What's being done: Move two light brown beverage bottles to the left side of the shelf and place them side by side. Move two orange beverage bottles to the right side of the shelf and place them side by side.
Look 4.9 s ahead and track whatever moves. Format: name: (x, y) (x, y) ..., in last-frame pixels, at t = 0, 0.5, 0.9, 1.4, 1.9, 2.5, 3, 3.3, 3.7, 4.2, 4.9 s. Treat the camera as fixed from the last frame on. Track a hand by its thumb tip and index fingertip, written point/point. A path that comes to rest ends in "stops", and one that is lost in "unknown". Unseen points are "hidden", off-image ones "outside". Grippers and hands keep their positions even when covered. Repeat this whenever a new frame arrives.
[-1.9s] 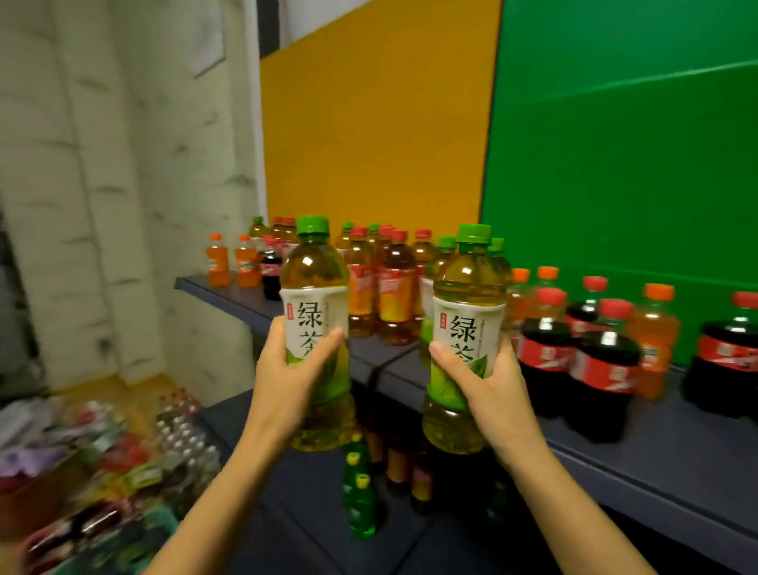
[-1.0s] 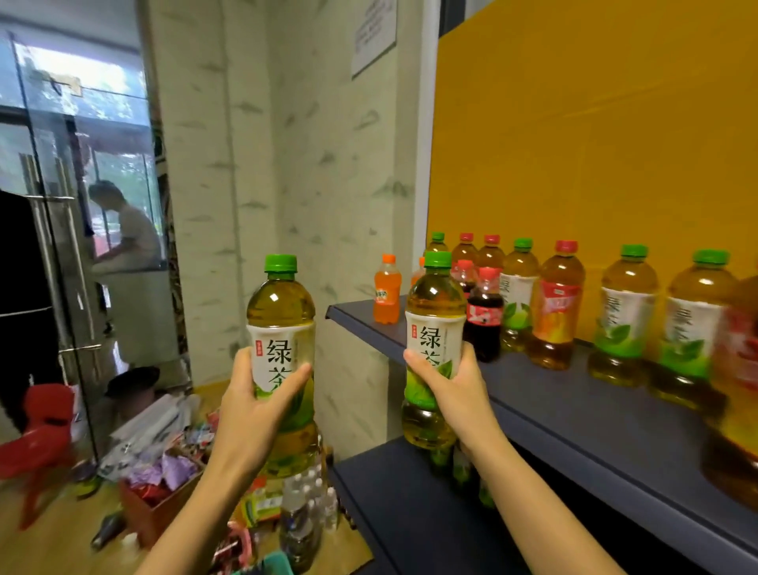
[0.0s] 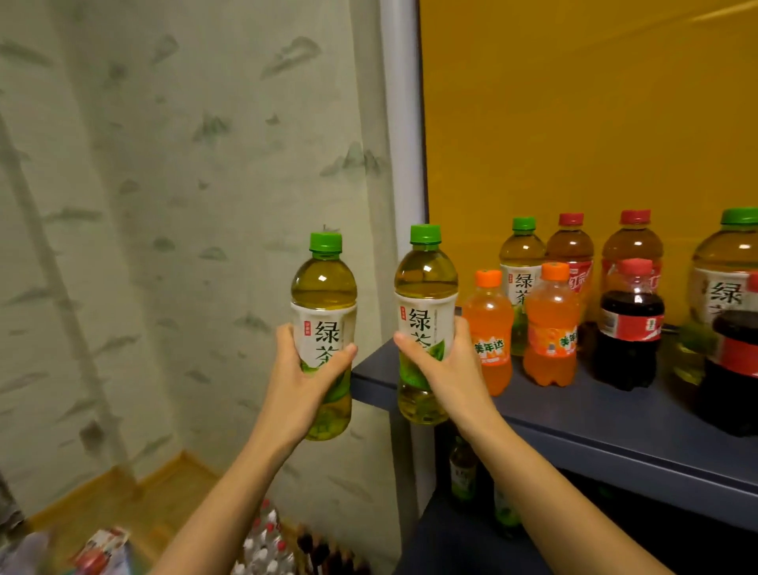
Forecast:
green tea bottle with green cap: (323, 336) (377, 294) (419, 279) (441, 276) stops
green tea bottle with green cap: (425, 324) (421, 311) (429, 310) (442, 304) (440, 296) stops
small orange soda bottle: (488, 332) (488, 332) (488, 332) (488, 332) (488, 332) (488, 331) (557, 357) outside hidden hidden hidden
small orange soda bottle: (552, 325) (552, 325) (552, 325) (552, 325) (552, 325) (553, 327) (728, 403) outside hidden hidden hidden
left hand: (349, 344)/(320, 326) (390, 298)/(367, 286) (445, 307)/(458, 314) (430, 283)/(453, 299) (441, 343)/(429, 317) (514, 357)/(480, 310) (595, 380)/(559, 338) outside unknown
right hand: (396, 333)/(426, 313) (387, 317)/(423, 299) (394, 315)/(443, 294) (407, 303)/(456, 287) (441, 373)/(443, 348) (508, 338)/(552, 322) (647, 382)/(719, 384) outside unknown

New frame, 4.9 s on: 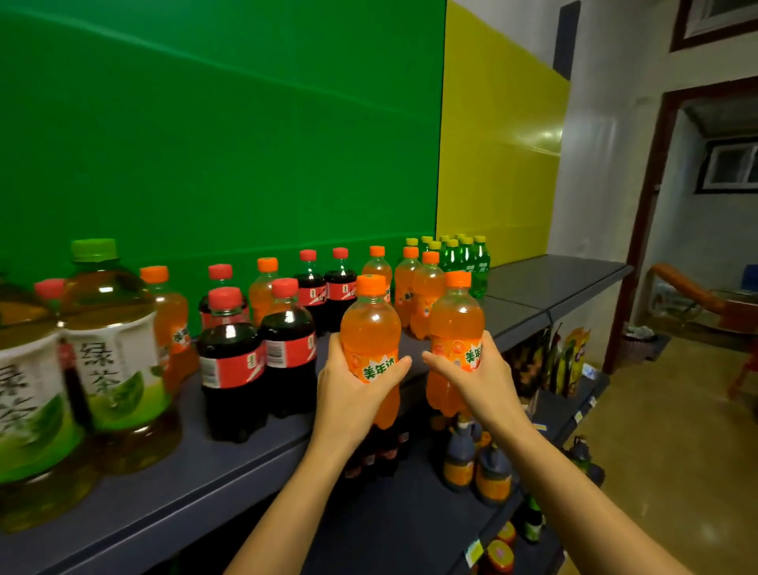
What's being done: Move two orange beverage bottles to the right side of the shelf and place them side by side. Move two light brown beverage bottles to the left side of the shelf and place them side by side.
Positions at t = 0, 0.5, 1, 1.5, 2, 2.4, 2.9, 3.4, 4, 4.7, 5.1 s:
small orange soda bottle: (372, 350) (414, 303) (400, 298) stops
small orange soda bottle: (455, 344) (473, 295) (457, 291) stops
green tea bottle with green cap: (24, 403) (24, 403) (24, 403) (24, 403) (24, 403) (24, 403) (33, 393) outside hidden hidden hidden
green tea bottle with green cap: (116, 356) (116, 356) (116, 356) (116, 356) (116, 356) (116, 356) (138, 352) (72, 408) hidden hidden hidden
left hand: (410, 360)/(377, 335) (436, 299)/(407, 290) (419, 296)/(390, 286) (412, 310)/(397, 296) (232, 349)/(203, 345) (117, 371)/outside (115, 368)/(45, 348) outside unknown
right hand: (422, 351)/(448, 338) (450, 304)/(463, 289) (446, 297)/(458, 281) (467, 290)/(474, 261) (341, 299)/(335, 280) (164, 267)/(169, 205) (95, 361)/(146, 309) (39, 410)/(29, 367) unknown

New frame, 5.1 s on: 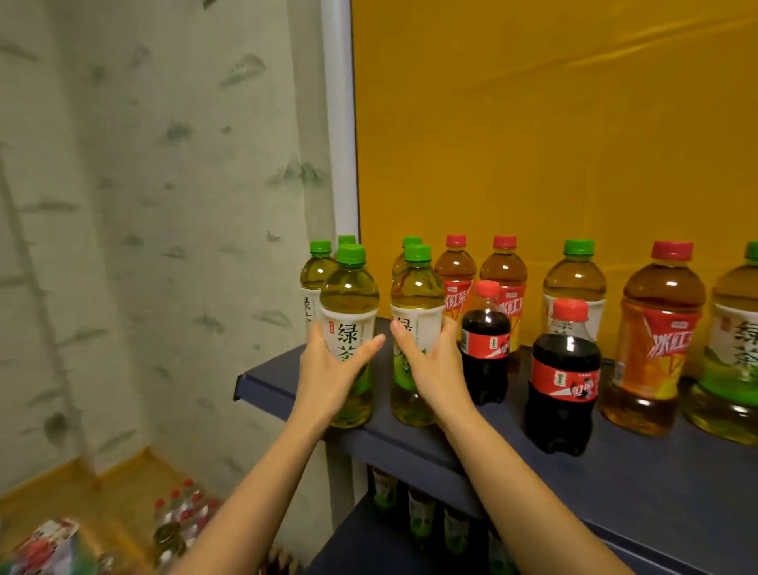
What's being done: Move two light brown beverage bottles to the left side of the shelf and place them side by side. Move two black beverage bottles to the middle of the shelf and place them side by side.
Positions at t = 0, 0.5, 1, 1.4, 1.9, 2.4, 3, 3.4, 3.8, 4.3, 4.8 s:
green tea bottle with green cap: (349, 337) (363, 315) (354, 311) (354, 311) (354, 311) hidden hidden hidden hidden hidden hidden
green tea bottle with green cap: (417, 336) (408, 320) (394, 312) (394, 312) (394, 312) hidden hidden hidden hidden hidden hidden
small cola bottle with red cap: (484, 343) (484, 343) (484, 343) (486, 346) (490, 351) (743, 418) hidden hidden hidden hidden hidden
small cola bottle with red cap: (563, 377) (563, 377) (563, 377) (560, 381) (583, 396) outside hidden hidden hidden hidden hidden
left hand: (386, 338)/(346, 315) (385, 322)/(350, 296) (396, 336)/(393, 308) (504, 357)/(453, 297) (505, 341)/(490, 320) outside unknown
right hand: (394, 322)/(426, 303) (389, 316)/(428, 299) (413, 336)/(435, 293) (507, 367)/(587, 333) (526, 374)/(581, 354) outside unknown

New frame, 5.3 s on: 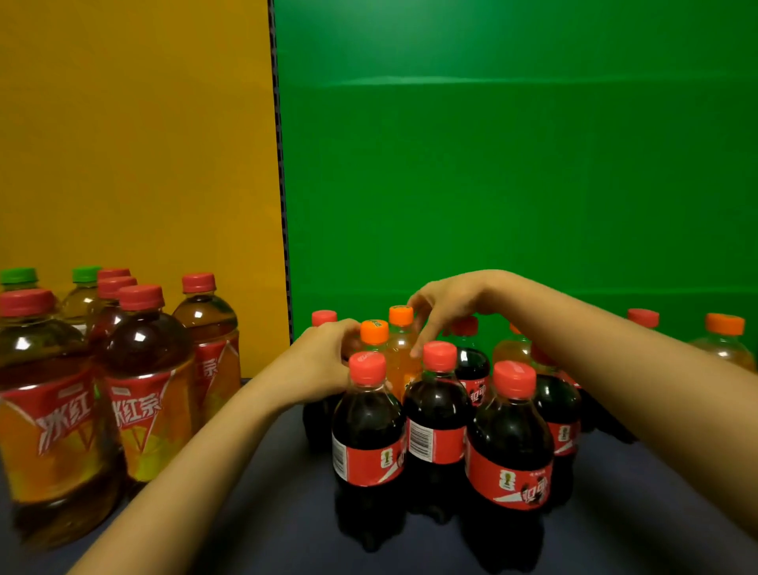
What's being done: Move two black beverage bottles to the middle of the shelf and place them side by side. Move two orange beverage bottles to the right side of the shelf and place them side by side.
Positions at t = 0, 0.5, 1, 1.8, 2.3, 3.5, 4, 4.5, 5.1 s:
small orange soda bottle: (373, 362) (372, 363) (373, 265) (660, 402) (640, 438) stops
small orange soda bottle: (402, 356) (402, 356) (437, 240) (744, 425) (717, 454) (724, 458) stops
small cola bottle with red cap: (580, 356) (580, 356) (580, 356) (580, 356) (580, 356) (589, 359) (602, 329) (657, 174) (423, 419)
small cola bottle with red cap: (637, 369) (637, 369) (637, 369) (637, 369) (637, 369) (636, 362) (651, 332) (751, 174) (666, 458)
left hand: (387, 384)/(382, 342) (384, 382)/(374, 349) (406, 258)/(367, 212) outside/(667, 326) (708, 428)/(643, 353) (580, 360)/(577, 322) (613, 341)/(588, 304) (677, 151)/(631, 130) (477, 370)/(409, 322)
right hand: (415, 350)/(409, 330) (403, 363)/(401, 341) (419, 238)/(441, 206) (739, 415)/outside outside (641, 368)/(612, 331) (639, 337)/(634, 304) (711, 138)/(713, 126) (567, 390)/(588, 366)

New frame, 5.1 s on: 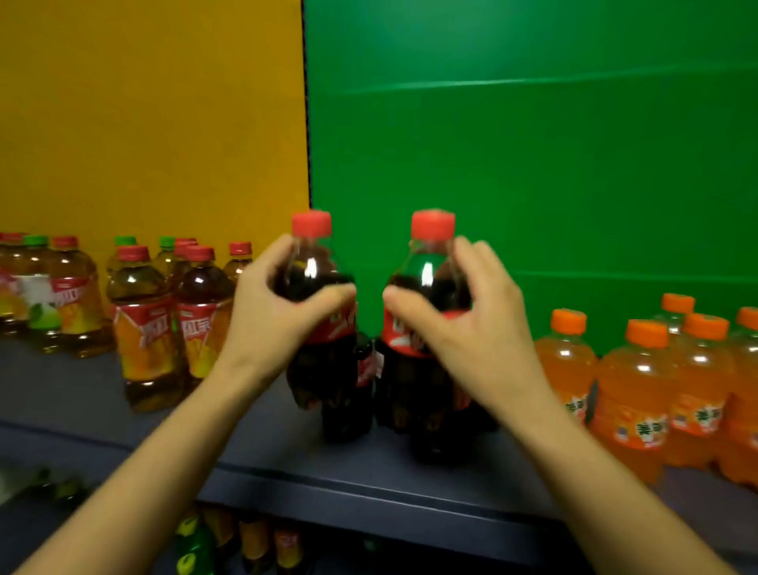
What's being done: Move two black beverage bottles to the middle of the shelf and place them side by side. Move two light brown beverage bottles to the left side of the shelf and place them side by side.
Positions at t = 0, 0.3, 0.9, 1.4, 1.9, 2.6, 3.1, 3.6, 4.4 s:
small cola bottle with red cap: (320, 311) (266, 373) (278, 349) (286, 347) (286, 347) hidden hidden hidden hidden
small cola bottle with red cap: (426, 326) (332, 387) (318, 370) (323, 362) (323, 362) hidden hidden hidden hidden
green tea bottle with green cap: hidden (126, 292) (126, 292) (126, 292) (126, 292) (126, 292) (126, 292) (138, 294) (101, 304)
green tea bottle with green cap: hidden hidden (167, 270) (167, 270) (167, 270) (167, 270) (167, 270) (164, 288) (162, 297)
left hand: (357, 287)/(336, 264) (310, 356)/(299, 323) (308, 349)/(291, 309) (311, 351)/(298, 313) (43, 410)/(69, 408) outside (88, 325)/(80, 289) (142, 308)/(130, 293) (96, 316)/(82, 290)
right hand: (389, 293)/(422, 287) (308, 364)/(336, 336) (306, 368)/(364, 325) (318, 373)/(370, 330) (211, 412)/(208, 387) (4, 359)/(17, 334) (113, 315)/(156, 290) (146, 306)/(183, 284) (114, 309)/(168, 308)

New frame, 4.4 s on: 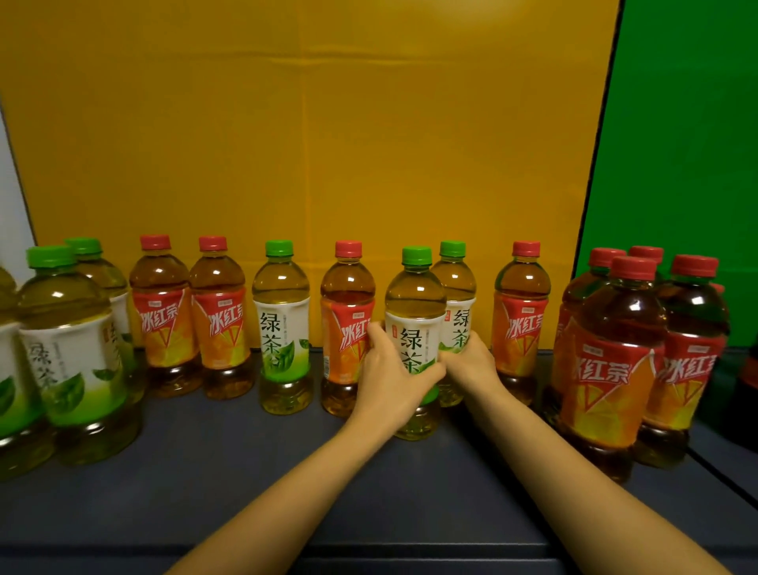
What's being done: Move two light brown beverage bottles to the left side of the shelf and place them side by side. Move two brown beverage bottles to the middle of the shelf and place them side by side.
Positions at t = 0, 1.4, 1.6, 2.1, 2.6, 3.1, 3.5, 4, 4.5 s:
green tea bottle with green cap: (416, 341) (88, 391) (94, 385) stops
green tea bottle with green cap: (452, 322) (202, 368) (191, 365) stops
brown iced tea bottle with red cap: (165, 315) (165, 315) (165, 315) (165, 315) (165, 315) (175, 290) (175, 292) (135, 163) (79, 34)
brown iced tea bottle with red cap: (220, 318) (220, 318) (220, 318) (220, 318) (220, 318) (214, 297) (208, 286) (183, 165) (126, 7)
left hand: (443, 359)/(398, 324) (105, 424)/(75, 358) (86, 426)/(83, 353) outside (116, 225)/(118, 213) (131, 290)/(160, 271) (137, 279)/(167, 264) (101, 96)/(125, 85) outside
right hand: (413, 346)/(434, 336) (135, 406)/(208, 348) (123, 394)/(214, 334) (195, 237)/(200, 220) (177, 248)/(209, 231) (184, 299)/(226, 250) (163, 285)/(215, 246) (135, 112)/(197, 88) outside

